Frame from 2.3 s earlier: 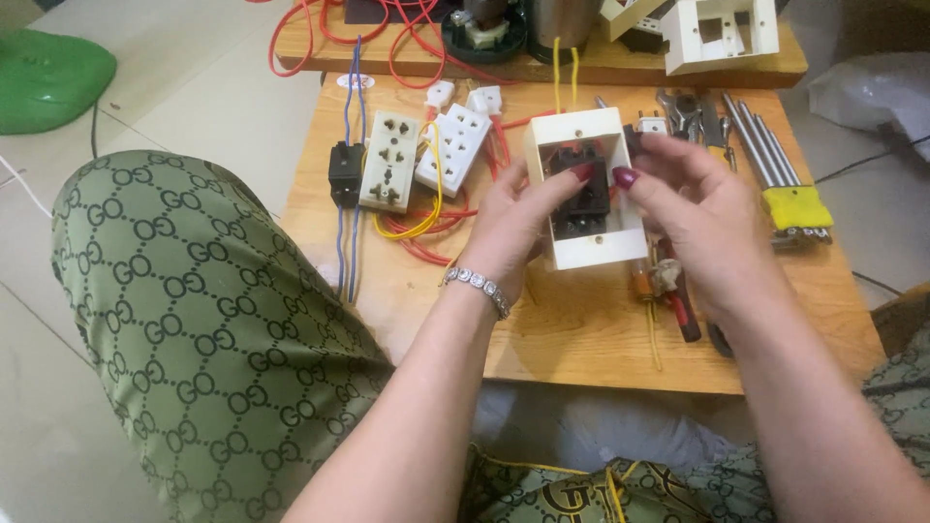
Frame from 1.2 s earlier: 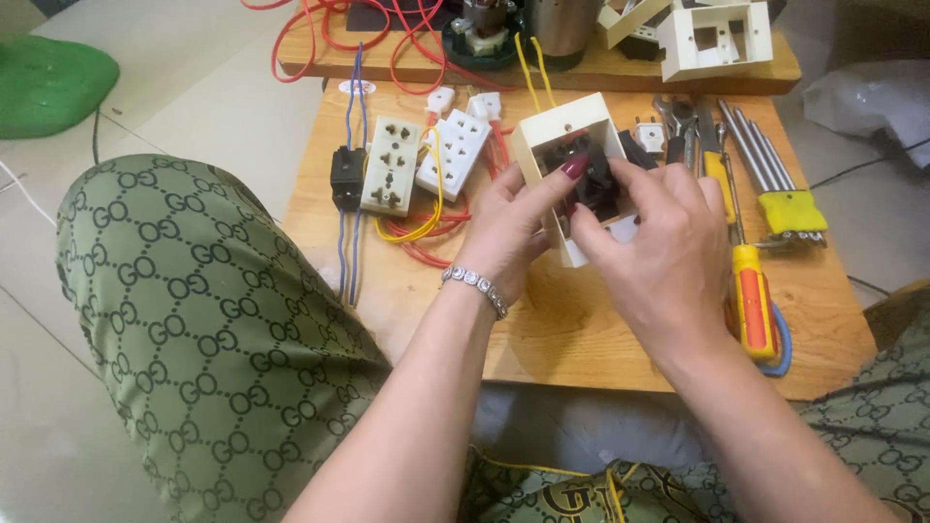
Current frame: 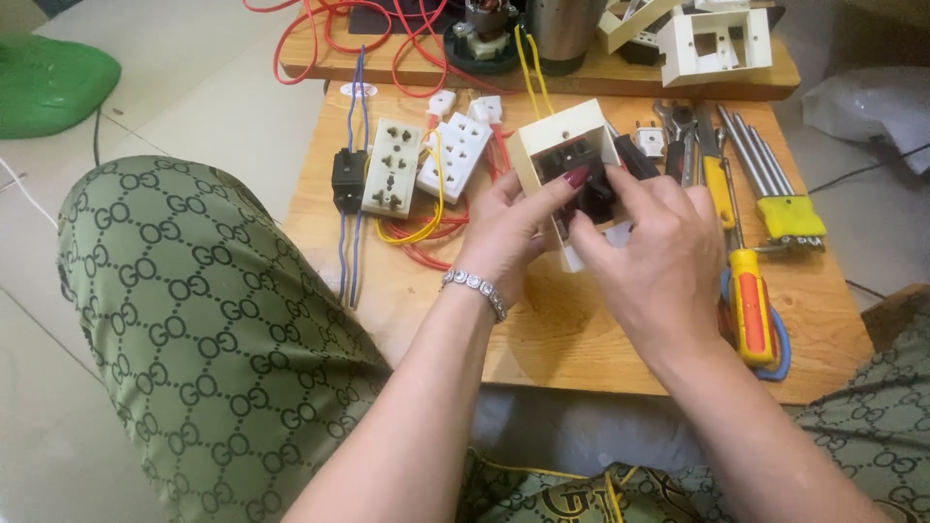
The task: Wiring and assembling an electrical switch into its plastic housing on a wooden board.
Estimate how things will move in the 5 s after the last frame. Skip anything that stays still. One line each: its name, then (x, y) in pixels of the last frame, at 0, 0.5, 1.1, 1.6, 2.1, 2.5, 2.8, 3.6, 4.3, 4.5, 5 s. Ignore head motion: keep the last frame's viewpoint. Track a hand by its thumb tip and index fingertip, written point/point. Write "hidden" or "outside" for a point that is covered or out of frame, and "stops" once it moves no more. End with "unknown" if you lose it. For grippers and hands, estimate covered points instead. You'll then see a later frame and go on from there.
white plastic switch housing: (573, 180) (551, 178) (586, 211) (587, 220) (582, 216) (592, 209) (598, 205) (604, 201) (604, 204) stops
black switch with yellow wires: (578, 183) (548, 179) (588, 214) (587, 220) (583, 221) (595, 209) (597, 208) (596, 204) (603, 204) (602, 203) (597, 209)
left hand: (572, 183)/(569, 173) (534, 172)/(533, 160) (588, 205)/(581, 170) (583, 205)/(588, 192) (574, 199)/(580, 190) (599, 204)/(567, 185) (597, 210)/(565, 178) (585, 203)/(590, 183) (594, 210)/(580, 185) (594, 209)/(586, 187) (591, 203)/(584, 193)
right hand: (584, 215)/(612, 166) (580, 195)/(628, 119) (642, 180)/(614, 196) (616, 196)/(604, 194) (607, 214)/(598, 188) (610, 199)/(613, 174) (616, 197)/(615, 168) (633, 194)/(619, 174) (636, 185)/(619, 189) (636, 180)/(615, 192) (626, 193)/(612, 196)

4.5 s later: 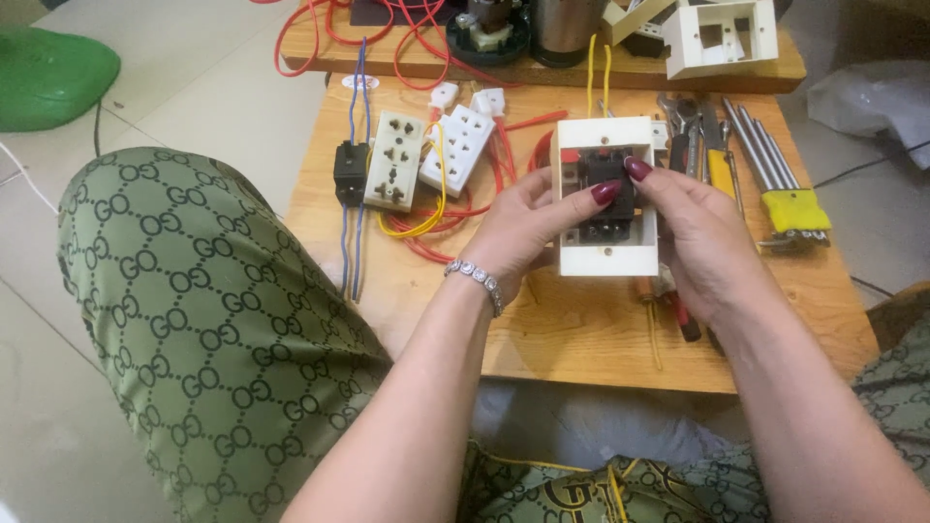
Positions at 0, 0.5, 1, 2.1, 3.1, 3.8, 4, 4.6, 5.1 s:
white plastic switch housing: (606, 196) (604, 202) (602, 195) (574, 184) (569, 188) (504, 177) (483, 176) (475, 180) (483, 182)
black switch with yellow wires: (604, 196) (599, 202) (599, 195) (578, 181) (570, 186) (501, 178) (482, 179) (477, 182) (485, 184)
left hand: (597, 201)/(588, 180) (593, 196)/(587, 187) (615, 179)/(581, 178) (588, 164)/(573, 186) (579, 183)/(561, 181) (517, 148)/(466, 174) (498, 159)/(453, 183) (469, 167)/(460, 183) (480, 169)/(470, 180)
right hand: (640, 172)/(618, 185) (629, 185)/(615, 189) (626, 166)/(624, 157) (574, 213)/(608, 177) (571, 222)/(591, 184) (619, 204)/(609, 181) (629, 229)/(604, 194) (639, 208)/(630, 198) (623, 198)/(622, 194)

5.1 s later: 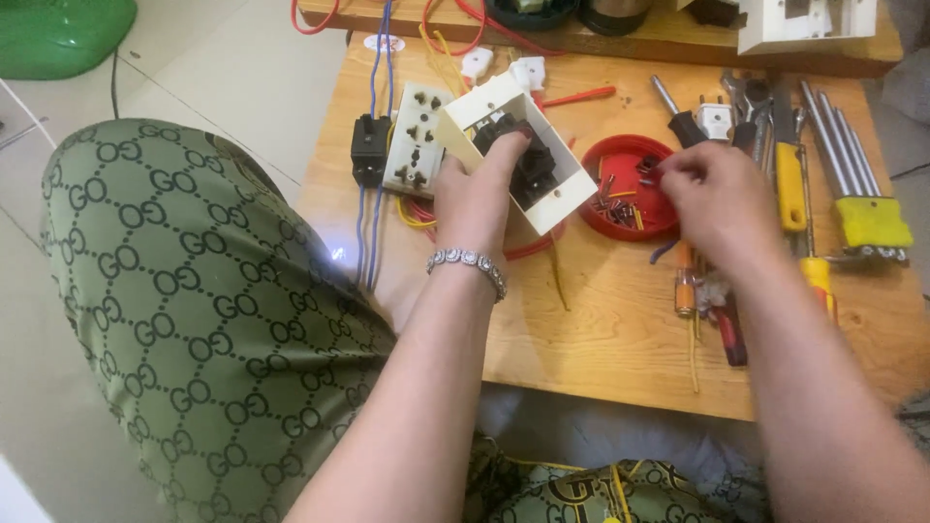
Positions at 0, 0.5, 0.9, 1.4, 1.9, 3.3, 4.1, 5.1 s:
white plastic switch housing: (516, 154) (597, 190) (626, 202) (630, 214) (634, 218) (638, 204) (492, 135) (501, 137)
black switch with yellow wires: (519, 157) (595, 195) (624, 205) (628, 217) (632, 223) (637, 206) (498, 139) (504, 139)
small metal screw: (657, 170) (707, 126) (647, 154) (642, 168) (641, 173) hidden hidden hidden
left hand: (516, 140)/(501, 151) (602, 182)/(598, 177) (631, 197)/(621, 194) (641, 215)/(631, 201) (647, 216)/(633, 211) (634, 197)/(635, 198) (491, 121)/(483, 134) (503, 121)/(492, 140)
right hand: (670, 178)/(668, 172) (729, 137)/(711, 124) (671, 170)/(663, 149) (663, 187)/(655, 171) (668, 189)/(664, 183) (679, 148)/(656, 178) (656, 189)/(630, 173) (636, 185)/(629, 177)

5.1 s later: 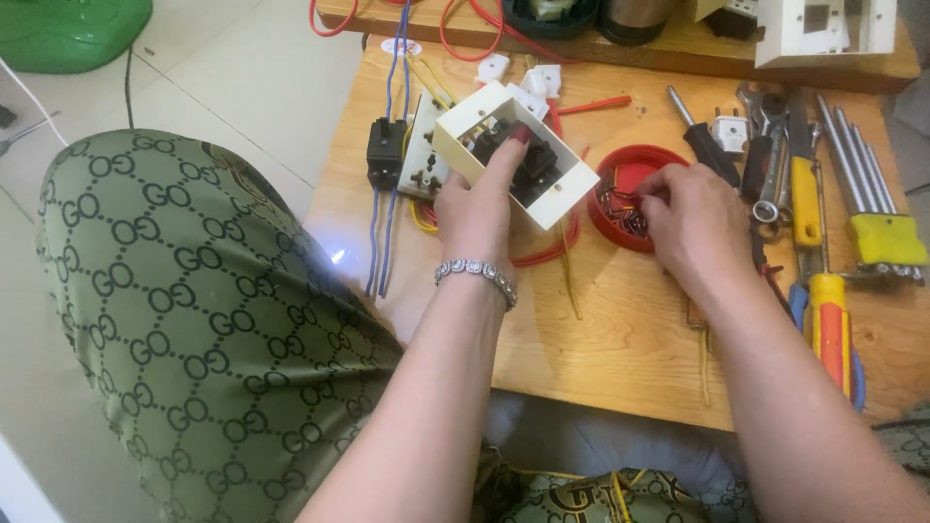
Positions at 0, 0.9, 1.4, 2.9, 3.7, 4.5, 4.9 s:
white plastic switch housing: (514, 155) (517, 156) (521, 154) (538, 150) (568, 142) (585, 149) (580, 159)
black switch with yellow wires: (517, 158) (522, 159) (525, 158) (539, 156) (571, 148) (588, 154) (583, 166)
small metal screw: hidden hidden hidden (658, 203) (625, 180) (608, 190) hidden
left hand: (517, 142)/(505, 157) (541, 134)/(493, 153) (522, 144)/(509, 158) (534, 147)/(524, 156) (572, 127)/(561, 141) (582, 143)/(578, 139) (579, 148)/(569, 154)
right hand: (651, 205)/(644, 196) (642, 223)/(642, 215) (641, 223)/(646, 204) (673, 214)/(669, 216) (647, 188)/(640, 190) (636, 198)/(643, 187) (616, 184)/(638, 128)

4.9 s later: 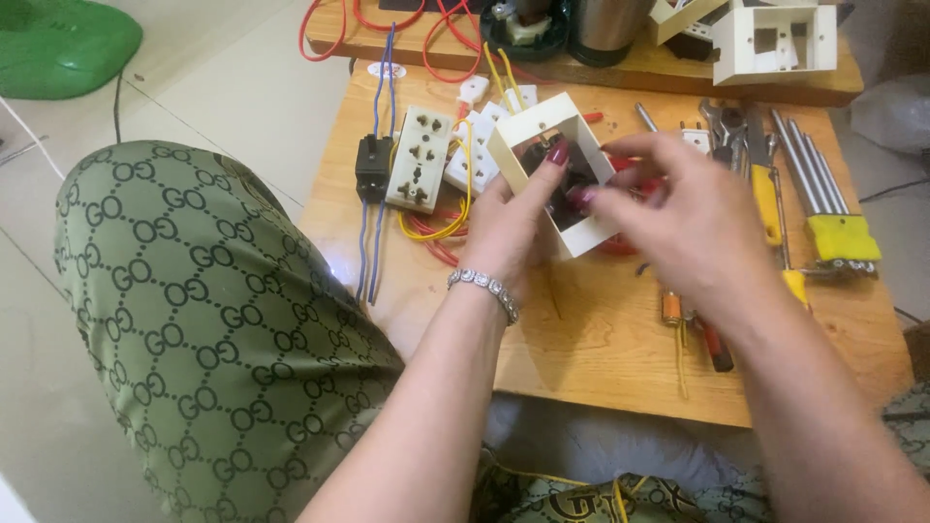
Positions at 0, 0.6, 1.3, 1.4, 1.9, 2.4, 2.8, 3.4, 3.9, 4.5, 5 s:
white plastic switch housing: (559, 174) (577, 189) (577, 196) (570, 193) (567, 189) (523, 183) (517, 186) (536, 202) (539, 218) (552, 227) (554, 207)
black switch with yellow wires: (562, 180) (583, 186) (585, 194) (576, 190) (571, 191) (520, 187) (516, 189) (533, 203) (537, 221) (557, 230) (560, 215)
small orange screwdriver: (670, 304) (670, 304) (670, 304) (670, 304) (670, 304) (670, 304) (705, 278) (774, 242) (722, 244) (697, 249) (663, 253)
left hand: (557, 164)/(550, 170) (572, 161)/(579, 180) (584, 178)/(589, 182) (578, 178)/(577, 182) (573, 175)/(565, 182) (523, 167)/(519, 178) (518, 171)/(516, 177) (536, 189)/(534, 193) (553, 211)/(536, 207) (570, 231)/(547, 217) (557, 236)/(529, 206)
right hand: (592, 196)/(610, 146) (597, 215)/(609, 166) (587, 223)/(608, 172) (585, 226)/(602, 178) (579, 227)/(601, 167) (715, 220)/(719, 223) (654, 288)/(682, 296) (701, 245)/(691, 253) (671, 228)/(665, 223) (679, 230)/(675, 229) (675, 233)/(656, 245)

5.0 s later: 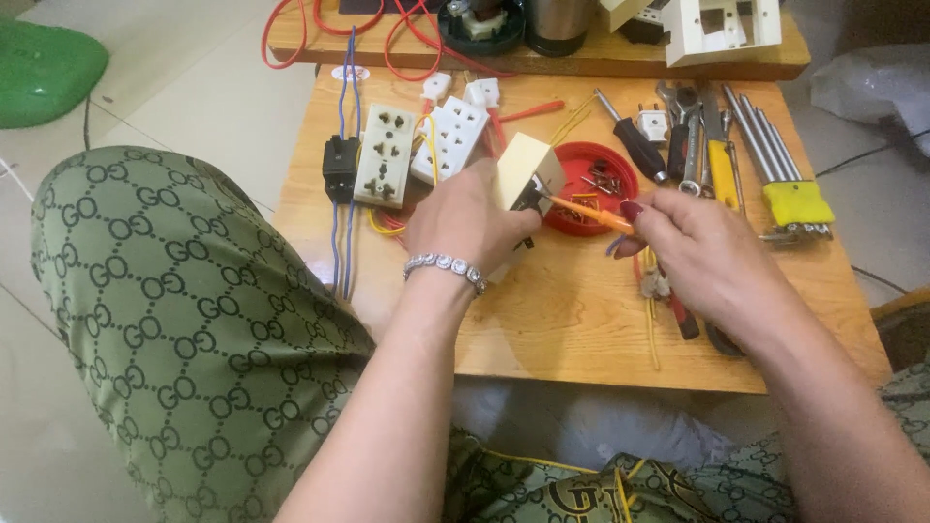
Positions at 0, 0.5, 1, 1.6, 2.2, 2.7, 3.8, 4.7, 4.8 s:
white plastic switch housing: (523, 196) (520, 199) (533, 190) (548, 166) (557, 182) (564, 203) (555, 175) (546, 200) (545, 198)
black switch with yellow wires: (529, 203) (528, 202) (528, 193) (541, 169) (561, 178) (568, 197) (558, 175) (546, 198) (545, 197)
small orange screwdriver: (603, 218) (599, 208) (673, 146) (642, 206) (642, 194) (642, 181) stops
left hand: (528, 223)/(500, 197) (527, 221)/(507, 186) (539, 186)/(532, 172) (536, 151)/(543, 157) (530, 147)/(560, 171) (547, 167)/(569, 187) (540, 163)/(544, 163) (549, 180)/(525, 181) (548, 179)/(522, 182)
right hand: (637, 212)/(623, 226) (629, 209)/(617, 238) (698, 185)/(691, 179) (656, 184)/(658, 163) (558, 193)/(596, 173) (572, 200)/(600, 194) (595, 214)/(581, 197) (554, 239)/(558, 215) (555, 237)/(558, 214)

